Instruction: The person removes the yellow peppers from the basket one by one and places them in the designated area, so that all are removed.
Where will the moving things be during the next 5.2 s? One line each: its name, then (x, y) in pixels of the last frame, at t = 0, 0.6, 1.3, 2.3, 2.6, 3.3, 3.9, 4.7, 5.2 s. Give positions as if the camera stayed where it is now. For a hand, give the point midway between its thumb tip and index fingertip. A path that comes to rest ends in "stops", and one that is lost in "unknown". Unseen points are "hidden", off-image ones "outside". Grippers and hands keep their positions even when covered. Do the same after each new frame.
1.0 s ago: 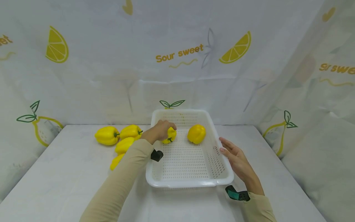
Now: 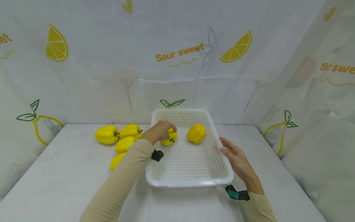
yellow bell pepper: (169, 137) (171, 140) (171, 143) (175, 137) (176, 135) (172, 132) (165, 129) (153, 128) (145, 130)
left hand: (176, 135) (179, 139) (180, 144) (184, 136) (184, 134) (180, 130) (173, 127) (161, 126) (152, 128)

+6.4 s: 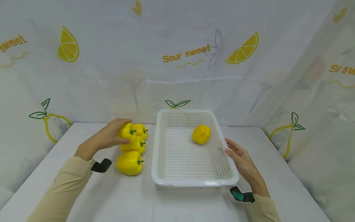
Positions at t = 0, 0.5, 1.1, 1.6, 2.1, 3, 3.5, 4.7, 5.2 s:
yellow bell pepper: (127, 132) (121, 135) (114, 137) (111, 142) (109, 145) (109, 148) stops
left hand: (134, 132) (129, 135) (121, 137) (118, 142) (117, 145) (118, 147) (117, 147) (134, 135) (144, 130)

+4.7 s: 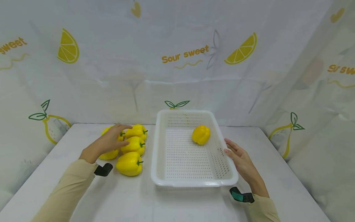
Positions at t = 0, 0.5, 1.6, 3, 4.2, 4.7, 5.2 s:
left hand: (133, 136) (143, 131) (167, 123) (192, 129) (202, 136) stops

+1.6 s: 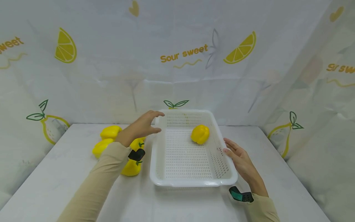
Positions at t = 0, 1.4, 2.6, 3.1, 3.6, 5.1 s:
yellow bell pepper: (200, 134) (200, 134) (200, 134) (200, 134) (200, 134) (197, 141)
left hand: (166, 123) (191, 129) (202, 136) (203, 136) (204, 136) (204, 139)

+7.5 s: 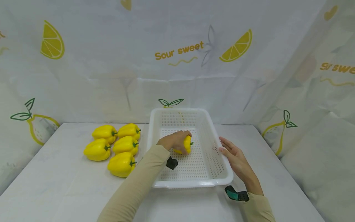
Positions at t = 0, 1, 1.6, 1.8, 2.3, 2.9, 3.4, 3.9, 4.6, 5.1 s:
yellow bell pepper: (184, 144) (186, 143) (187, 144) (187, 144) (185, 141) (180, 137) (174, 138) (165, 136) (147, 136) (137, 138)
left hand: (193, 146) (195, 144) (196, 145) (197, 146) (195, 143) (189, 139) (183, 140) (174, 138) (156, 137) (146, 139)

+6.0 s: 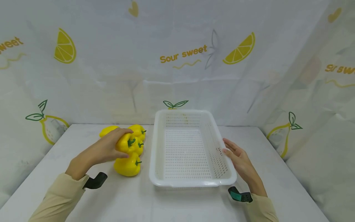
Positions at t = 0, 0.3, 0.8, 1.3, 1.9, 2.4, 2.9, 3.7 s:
yellow bell pepper: (127, 144) (120, 146) (114, 150) (107, 154) (104, 159) (104, 165) (102, 167) (102, 168)
left hand: (133, 145) (128, 148) (123, 151) (117, 155) (112, 161) (113, 167) (111, 170) (110, 170)

